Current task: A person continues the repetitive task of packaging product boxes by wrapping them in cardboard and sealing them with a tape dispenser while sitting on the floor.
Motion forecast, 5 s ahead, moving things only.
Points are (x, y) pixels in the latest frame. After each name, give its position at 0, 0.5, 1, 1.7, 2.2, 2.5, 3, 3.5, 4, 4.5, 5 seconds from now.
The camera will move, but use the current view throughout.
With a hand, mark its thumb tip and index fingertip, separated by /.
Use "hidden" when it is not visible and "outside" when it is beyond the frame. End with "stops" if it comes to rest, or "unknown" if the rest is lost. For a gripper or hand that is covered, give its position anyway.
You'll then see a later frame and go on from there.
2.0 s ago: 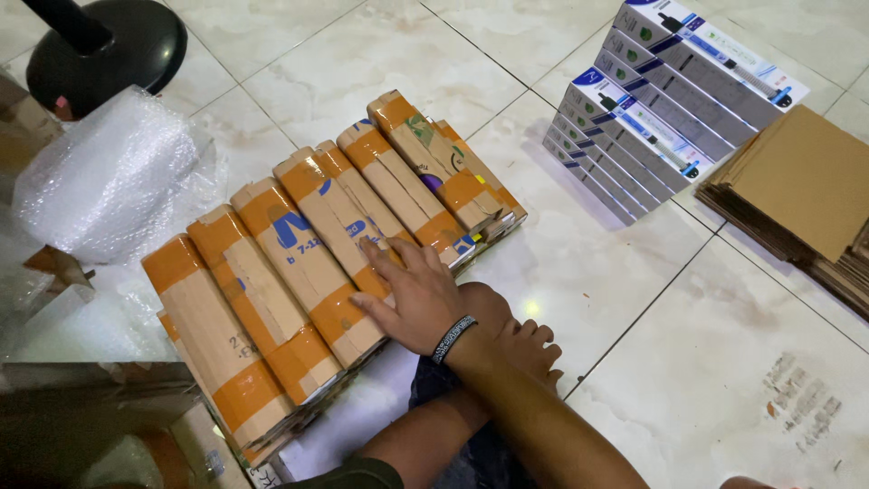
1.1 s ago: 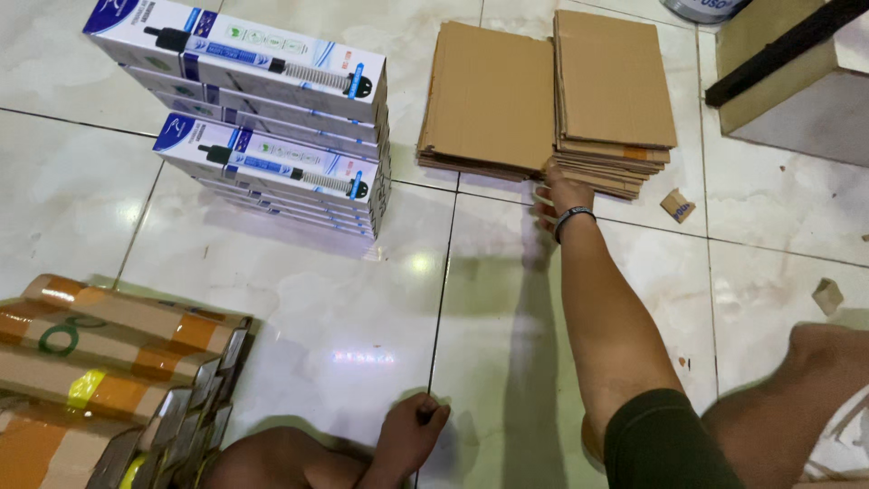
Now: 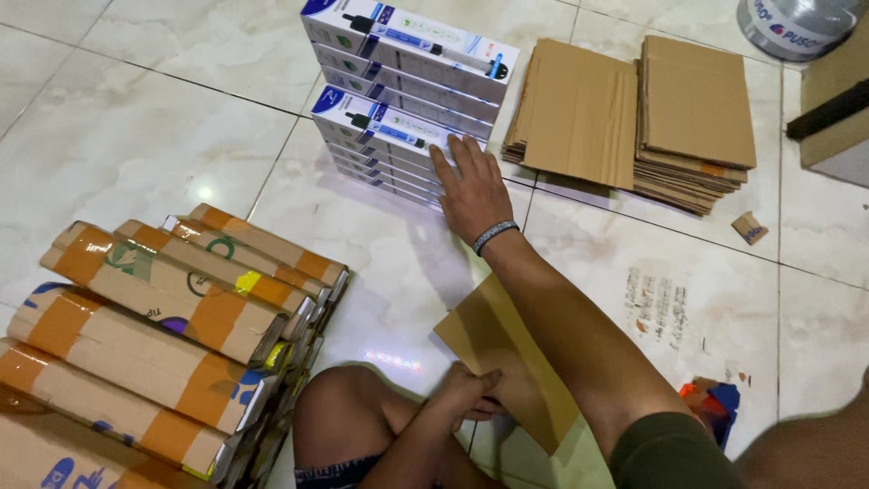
brown cardboard sheet: (505, 364) (517, 348) (515, 346) (519, 343) (518, 344) (521, 338) (532, 336) (532, 339) (533, 357) (533, 355) (536, 341)
white and blue product box: (396, 128) (494, 245) (494, 360) (496, 361) (490, 358) (486, 362) (494, 364) (511, 359) (524, 374) (533, 347) hidden
left hand: (502, 379)/(503, 386) (501, 371)/(503, 374) (500, 386)/(490, 398) (495, 385)/(491, 397) (493, 389)/(490, 395) (503, 388)/(501, 383) (508, 369)/(493, 390) (512, 379)/(506, 344) (516, 377)/(499, 364) (522, 385)/(514, 356) (513, 380)/(511, 337)
right hand: (452, 201)/(439, 157) (540, 313)/(544, 270) (535, 406)/(530, 356) (525, 404)/(510, 372) (520, 400)/(505, 378) (518, 400)/(502, 378) (519, 401)/(503, 381) (529, 397)/(521, 362) (533, 415)/(537, 378) (533, 381)/(542, 370) (528, 387)/(556, 342)

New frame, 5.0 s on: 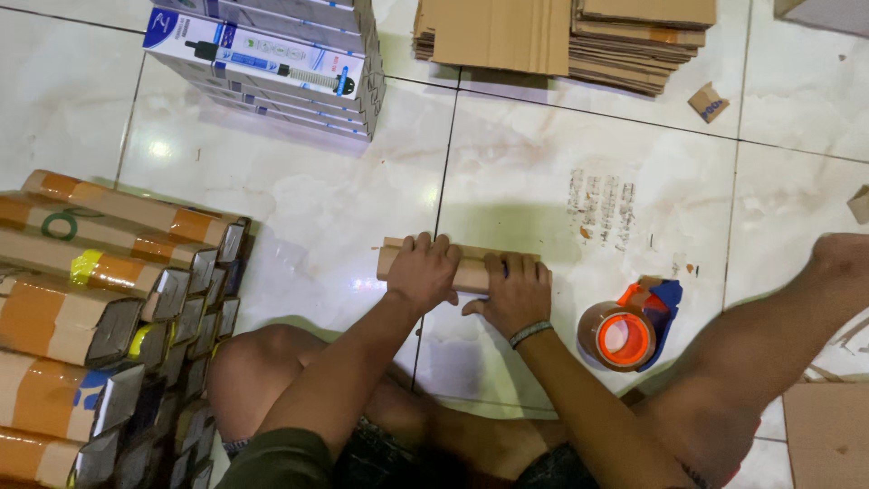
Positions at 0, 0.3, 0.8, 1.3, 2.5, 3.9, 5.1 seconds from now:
brown cardboard sheet: (463, 269) (436, 249) (443, 250) (441, 280) (460, 278) (448, 298) (449, 260)
orange and blue tape dispenser: (630, 327) (630, 327) (630, 327) (630, 327) (541, 286) (540, 295) (521, 288)
left hand: (454, 308)/(448, 265) (455, 288)/(454, 250) (469, 288)/(479, 248) (479, 306)/(468, 269) (488, 293)/(479, 260) (496, 299)/(473, 274) (484, 294)/(467, 246)
right hand: (468, 314)/(491, 264) (470, 300)/(483, 248) (493, 298)/(485, 255) (490, 303)/(484, 257) (520, 318)/(525, 283) (521, 312)/(521, 276) (517, 322)/(506, 291)

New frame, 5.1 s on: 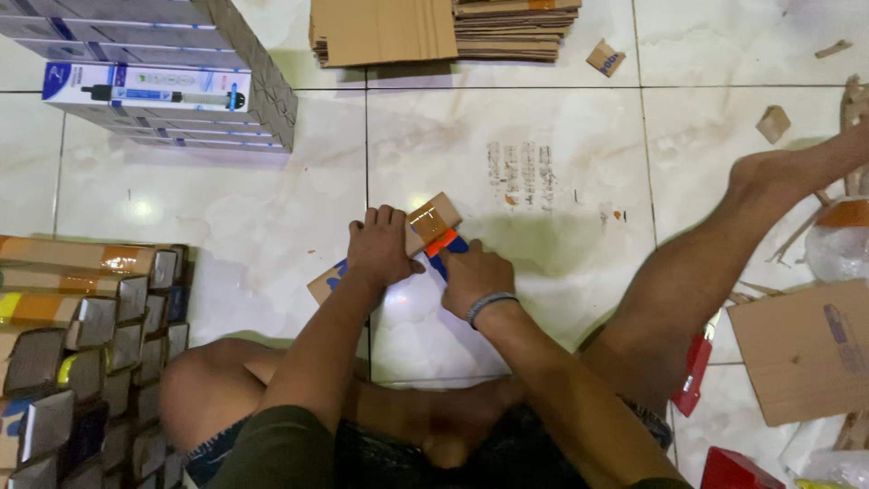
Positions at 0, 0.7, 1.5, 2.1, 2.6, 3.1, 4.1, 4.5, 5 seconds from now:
brown cardboard sheet: (386, 250) (420, 234) (406, 264) (411, 271) (408, 269) (387, 247) (420, 273) (396, 257) (391, 250)
orange and blue tape dispenser: (454, 262) (577, 349) (561, 335) (519, 295) (480, 259) (457, 231) (475, 272) (468, 250) (476, 268)
left hand: (424, 276)/(401, 233) (461, 217)/(435, 133) (432, 288)/(416, 253) (446, 281)/(425, 262) (447, 280)/(429, 251) (431, 248)/(423, 223) (446, 287)/(431, 256) (437, 274)/(410, 242) (430, 260)/(424, 215)
right hand: (457, 296)/(445, 270) (594, 358)/(579, 319) (577, 338)/(568, 302) (515, 300)/(532, 255) (462, 284)/(466, 250) (454, 267)/(454, 223) (476, 311)/(475, 276) (459, 285)/(461, 249) (478, 298)/(473, 260)

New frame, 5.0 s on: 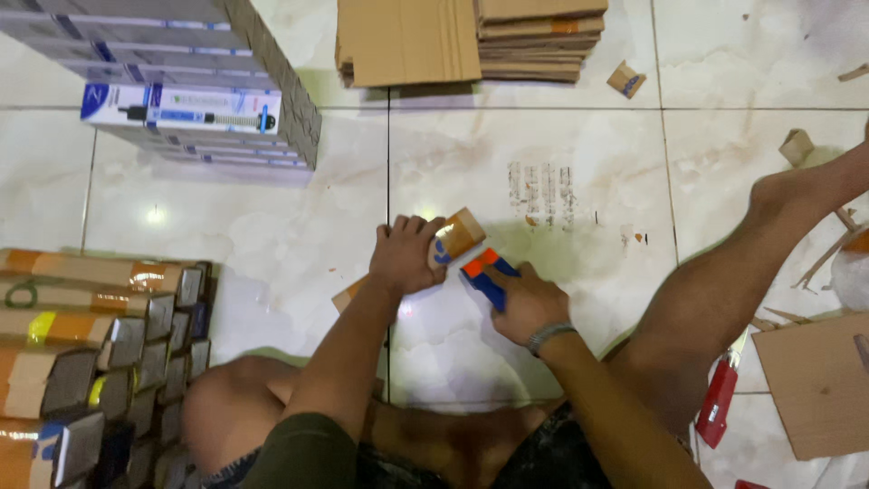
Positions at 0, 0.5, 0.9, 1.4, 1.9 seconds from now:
brown cardboard sheet: (409, 262) (454, 292) (314, 305) outside outside
orange and blue tape dispenser: (494, 283) (575, 299) stops
left hand: (448, 273)/(442, 227) (482, 264)/(455, 242) (275, 311)/(309, 290) (325, 369)/(307, 367) (356, 371)/(338, 363)
right hand: (496, 314)/(491, 274) (511, 338)/(546, 280) (374, 382)/(373, 315) outside (198, 387)/(166, 321)

